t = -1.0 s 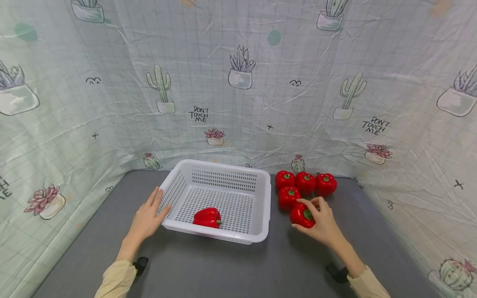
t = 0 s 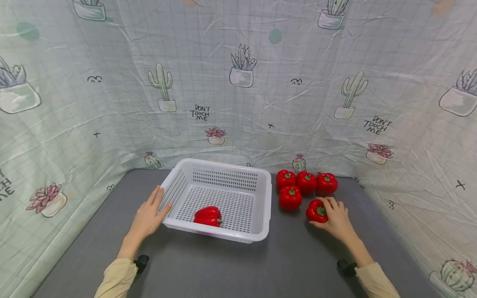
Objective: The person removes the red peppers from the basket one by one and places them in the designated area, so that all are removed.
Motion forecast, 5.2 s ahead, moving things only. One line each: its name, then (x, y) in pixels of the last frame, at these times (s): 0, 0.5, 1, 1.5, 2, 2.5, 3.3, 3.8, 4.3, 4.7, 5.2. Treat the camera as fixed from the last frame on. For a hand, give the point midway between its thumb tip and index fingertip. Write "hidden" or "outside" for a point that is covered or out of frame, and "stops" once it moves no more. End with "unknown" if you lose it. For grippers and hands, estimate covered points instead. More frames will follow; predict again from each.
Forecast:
red bell pepper: (317, 212) (315, 205) (312, 202) stops
right hand: (313, 211) (310, 205) (307, 202) (304, 203) (304, 202) (303, 201) (283, 194) (258, 184) (225, 174) (201, 182) (188, 193)

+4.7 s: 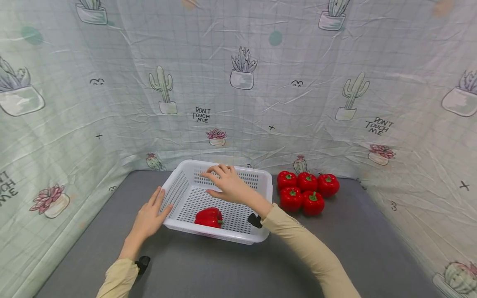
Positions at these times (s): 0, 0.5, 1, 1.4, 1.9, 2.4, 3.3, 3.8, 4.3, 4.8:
red bell pepper: (209, 219) (209, 219) (209, 219) (209, 219) (207, 218) (209, 214) (209, 212) (209, 212) (207, 210) (210, 208)
right hand: (201, 184) (189, 195) (190, 210) (196, 218) (200, 219) (202, 212) (205, 213) (205, 213) stops

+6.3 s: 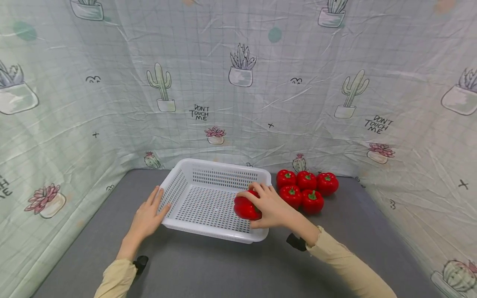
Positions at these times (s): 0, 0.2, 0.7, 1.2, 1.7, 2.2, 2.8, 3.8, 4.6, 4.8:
red bell pepper: (248, 205) (254, 206) (271, 208) (295, 209) (316, 207) (333, 203) stops
right hand: (243, 212) (248, 210) (267, 210) (291, 208) (313, 206) (329, 202) (336, 201) (332, 201) stops

